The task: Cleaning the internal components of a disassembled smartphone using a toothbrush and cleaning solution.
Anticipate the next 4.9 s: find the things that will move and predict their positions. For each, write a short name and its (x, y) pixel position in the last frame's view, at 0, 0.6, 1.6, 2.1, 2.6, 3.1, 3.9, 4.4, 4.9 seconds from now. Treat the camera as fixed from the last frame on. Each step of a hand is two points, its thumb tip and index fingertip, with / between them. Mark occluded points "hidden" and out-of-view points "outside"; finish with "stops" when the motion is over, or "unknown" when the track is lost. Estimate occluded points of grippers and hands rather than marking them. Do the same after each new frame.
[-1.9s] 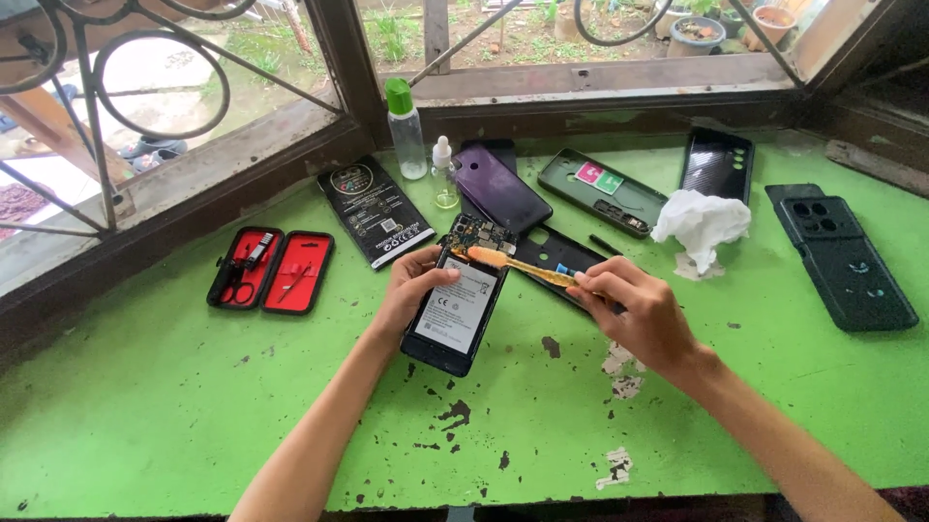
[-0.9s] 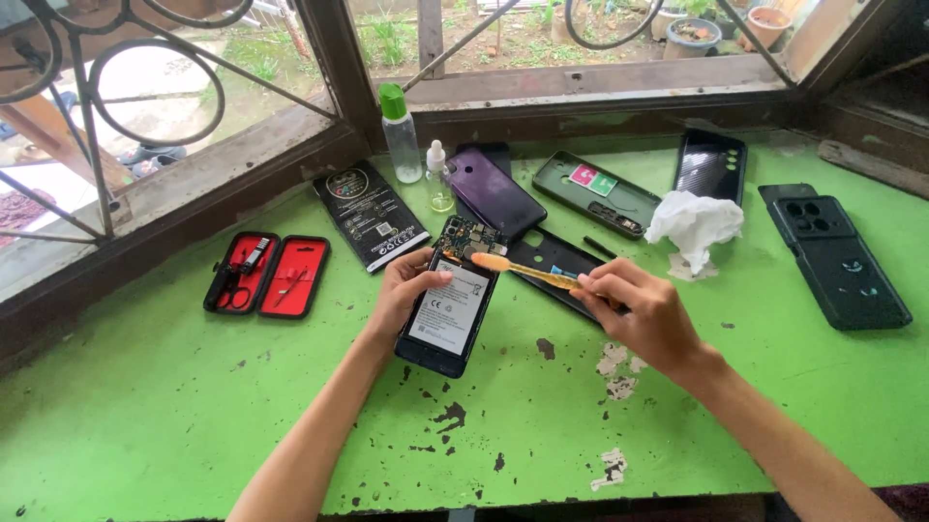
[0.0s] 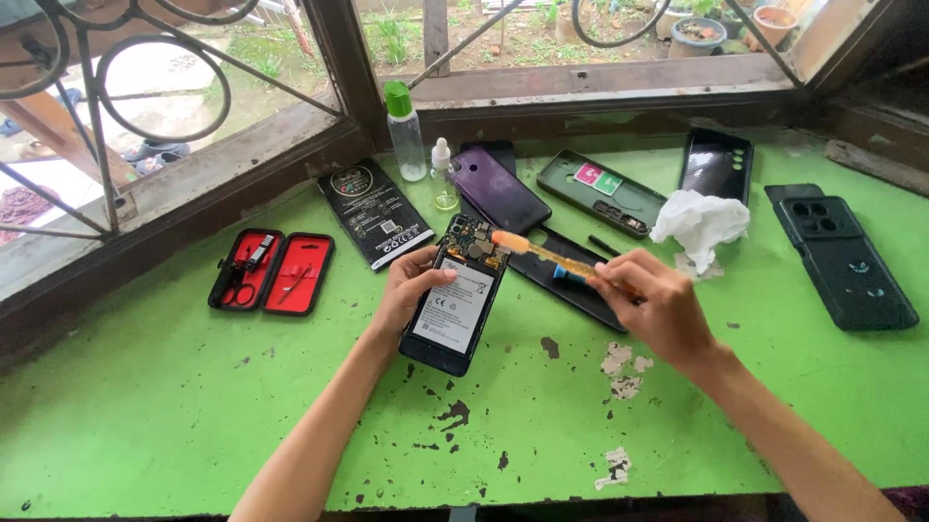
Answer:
orange toothbrush: (563, 262) (577, 251) hidden hidden hidden (607, 208) (583, 209) (568, 210) (553, 215)

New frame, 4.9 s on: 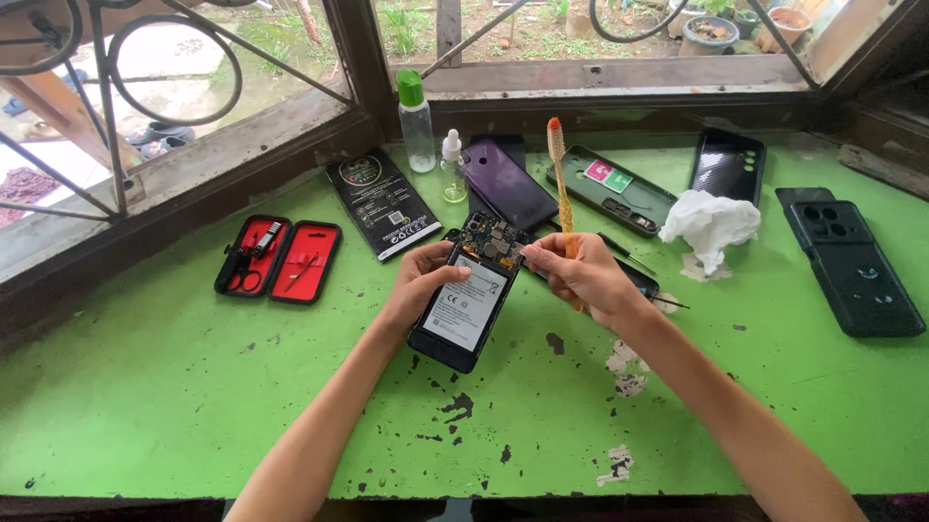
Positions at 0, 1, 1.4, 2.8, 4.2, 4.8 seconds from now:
orange toothbrush: (565, 212) (545, 233) (530, 240) (572, 252) (565, 261) (555, 266)
small white SIM card: (518, 252) (516, 283) (515, 292) stops
left hand: (471, 275)/(472, 259) (462, 270)/(462, 257) (459, 271)/(458, 258) (456, 268)/(459, 266) (460, 270)/(460, 260) (459, 266)/(455, 268)
right hand: (524, 247)/(530, 264) (535, 281)/(540, 286) (531, 285)/(535, 297) (599, 272)/(594, 250) (590, 279)/(580, 268) (588, 283)/(582, 266)

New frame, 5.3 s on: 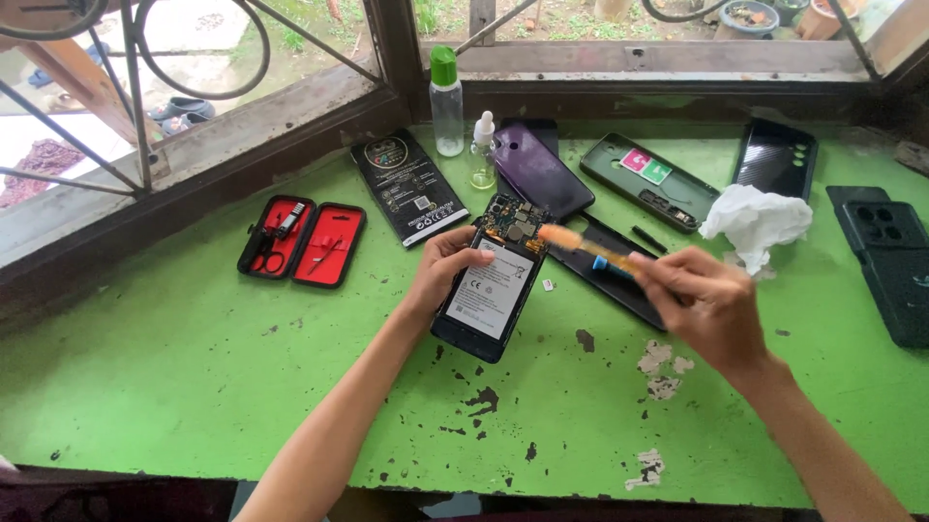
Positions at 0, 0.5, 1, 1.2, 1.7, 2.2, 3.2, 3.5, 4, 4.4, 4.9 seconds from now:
right hand: (640, 280)/(636, 256) (646, 270)/(641, 248) (622, 277)/(616, 263) (626, 276)/(621, 262) (638, 277)/(629, 261) (654, 274)/(649, 252) (639, 268)/(632, 255) (627, 269)/(618, 258) (625, 271)/(620, 260) (635, 272)/(630, 258) (618, 265)/(610, 250)

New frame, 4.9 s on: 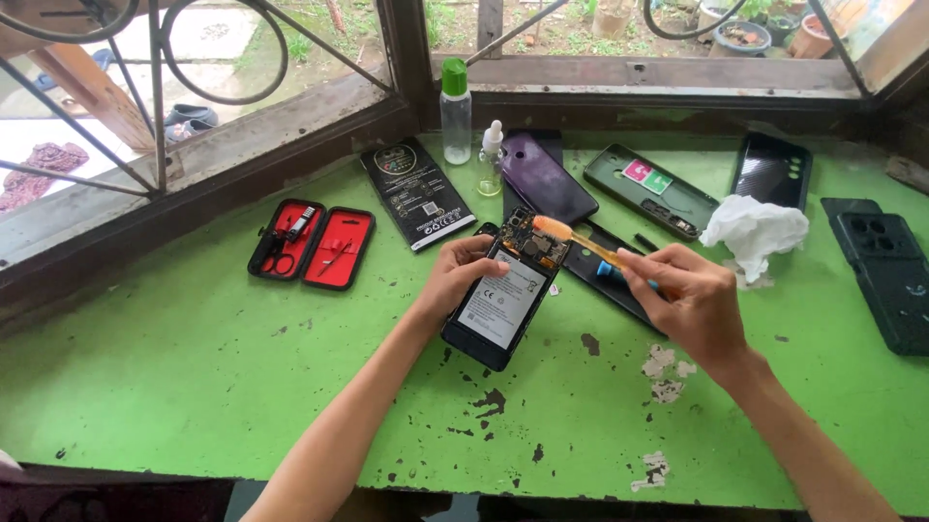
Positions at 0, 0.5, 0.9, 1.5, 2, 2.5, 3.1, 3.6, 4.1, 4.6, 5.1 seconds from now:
orange toothbrush: (604, 254) (601, 255) (605, 239) (590, 231) (596, 223) (597, 217) (585, 197) (584, 197) (567, 203) (581, 209) (585, 222)
left hand: (503, 265)/(504, 255) (503, 266)/(506, 256) (505, 268)/(507, 256) (505, 269)/(504, 256) (507, 268)/(505, 257) (507, 269)/(507, 255) (508, 269)/(506, 261) (510, 273)/(507, 273) (510, 271)/(514, 265) (507, 265)/(514, 257) (506, 263)/(514, 255)
right hand: (624, 271)/(617, 257) (623, 272)/(615, 258) (637, 254)/(624, 243) (622, 239)/(611, 232) (614, 237)/(603, 224) (620, 231)/(609, 217) (610, 208)/(593, 192) (614, 201)/(593, 191) (595, 203)/(573, 194) (608, 222)/(590, 208) (611, 232)/(594, 215)

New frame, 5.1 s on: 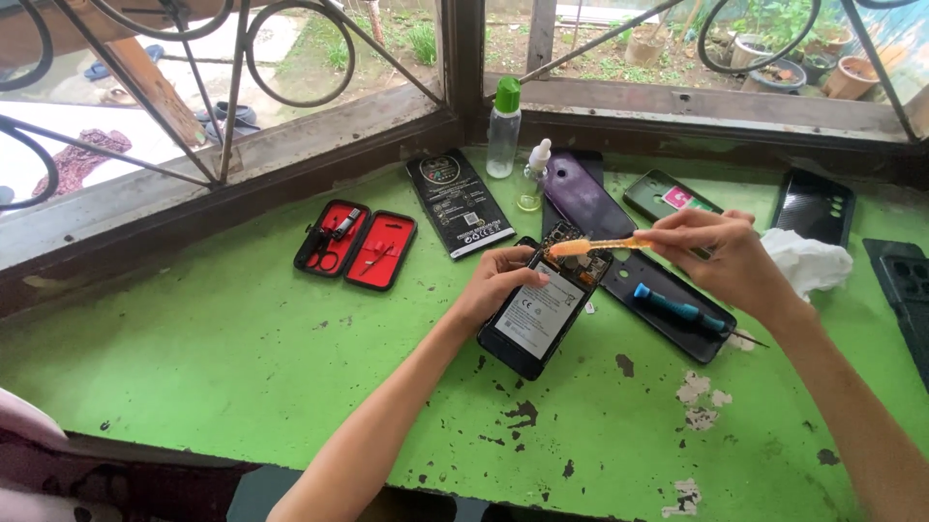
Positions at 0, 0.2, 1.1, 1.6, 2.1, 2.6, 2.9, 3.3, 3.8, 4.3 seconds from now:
opened smartphone with exposed battery: (543, 303) (543, 302) (540, 300) (541, 297) (539, 297) (539, 296) (541, 296) (543, 295) (543, 300) (531, 282)
orange toothbrush: (629, 242) (640, 244) (649, 265) (659, 263) (676, 263) (680, 260) (672, 257) (681, 233) (629, 231) (637, 315)
left hand: (548, 277)/(555, 270) (547, 277)/(549, 273) (544, 276)/(539, 247) (543, 276)/(541, 255) (543, 273)/(543, 260) (543, 273)/(542, 271) (545, 273)/(546, 269) (543, 272)/(542, 271) (541, 277)/(543, 265) (534, 266)/(539, 244)
right hand: (654, 255)/(638, 237) (659, 262)/(645, 246) (669, 279)/(656, 257) (676, 280)/(663, 259) (691, 279)/(680, 253) (694, 278)/(685, 251) (684, 273)/(675, 252) (687, 256)/(684, 232) (642, 244)/(629, 229) (647, 341)/(628, 321)

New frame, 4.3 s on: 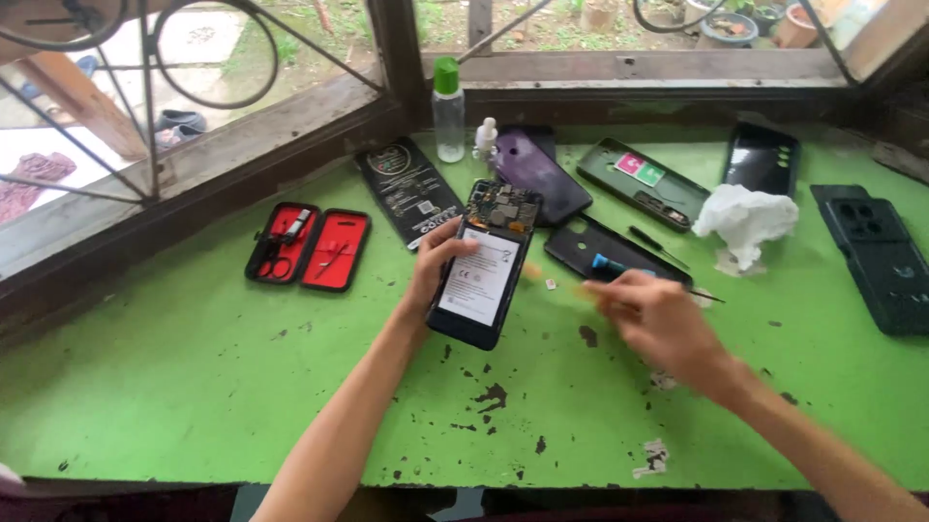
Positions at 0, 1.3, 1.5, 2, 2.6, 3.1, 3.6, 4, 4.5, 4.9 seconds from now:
opened smartphone with exposed battery: (483, 267) (492, 281) (495, 281) (495, 280) (498, 285) (504, 285) stops
orange toothbrush: (584, 289) (592, 309) stops
crumpled white tissue: (746, 219) (542, 245) (564, 225) (574, 236) (560, 237) (577, 239) (628, 244) (565, 253) (581, 242) (584, 236)
left hand: (484, 251)/(488, 228) (497, 261)/(495, 247) (496, 261)/(493, 249) (486, 257)/(485, 245) (494, 262)/(494, 247) (499, 263)/(501, 250) (502, 266)/(505, 251) (508, 265)/(510, 251) (513, 265)/(514, 249) (513, 267)/(517, 247)
right hand: (604, 312)/(585, 294) (571, 251)/(549, 240) (578, 235)/(565, 217) (584, 229)/(571, 201) (578, 245)/(555, 230) (590, 246)/(573, 227) (619, 231)/(620, 216) (560, 265)/(546, 259) (575, 249)/(574, 246) (574, 242)/(577, 237)

